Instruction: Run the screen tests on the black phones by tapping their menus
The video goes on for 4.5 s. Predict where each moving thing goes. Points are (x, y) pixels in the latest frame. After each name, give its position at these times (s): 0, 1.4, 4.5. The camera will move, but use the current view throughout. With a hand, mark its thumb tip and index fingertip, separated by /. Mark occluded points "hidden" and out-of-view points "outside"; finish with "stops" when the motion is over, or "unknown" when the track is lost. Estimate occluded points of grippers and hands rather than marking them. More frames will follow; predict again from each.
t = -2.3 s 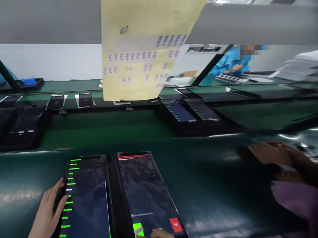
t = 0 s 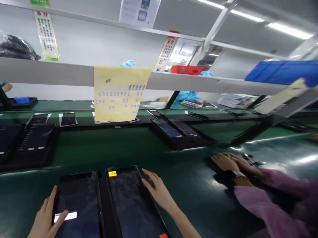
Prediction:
black tray holding phones: (19, 141) (19, 141) outside
left hand: (64, 205)/(55, 185) (56, 211)/(52, 194) outside
right hand: (143, 179)/(141, 170) (128, 187)/(121, 186) unknown

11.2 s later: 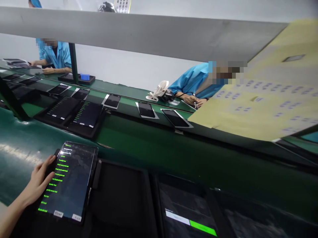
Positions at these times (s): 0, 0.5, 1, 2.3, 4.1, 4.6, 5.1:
black tray holding two phones: (214, 215) (214, 215) (214, 215) (214, 215) (214, 215) (222, 201) (211, 149)
black tray holding phones: (93, 195) (93, 195) (93, 195) (93, 195) (93, 195) (93, 195) (152, 192)

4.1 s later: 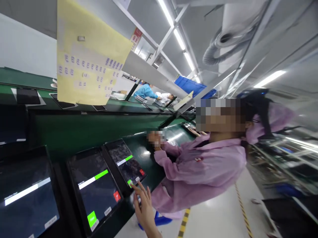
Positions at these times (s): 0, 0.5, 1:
black tray holding two phones: (110, 178) (104, 161) (93, 130)
black tray holding phones: (20, 195) (20, 195) (44, 203)
right hand: (138, 197)/(135, 196) (102, 181)/(122, 164) (93, 144)/(105, 136)

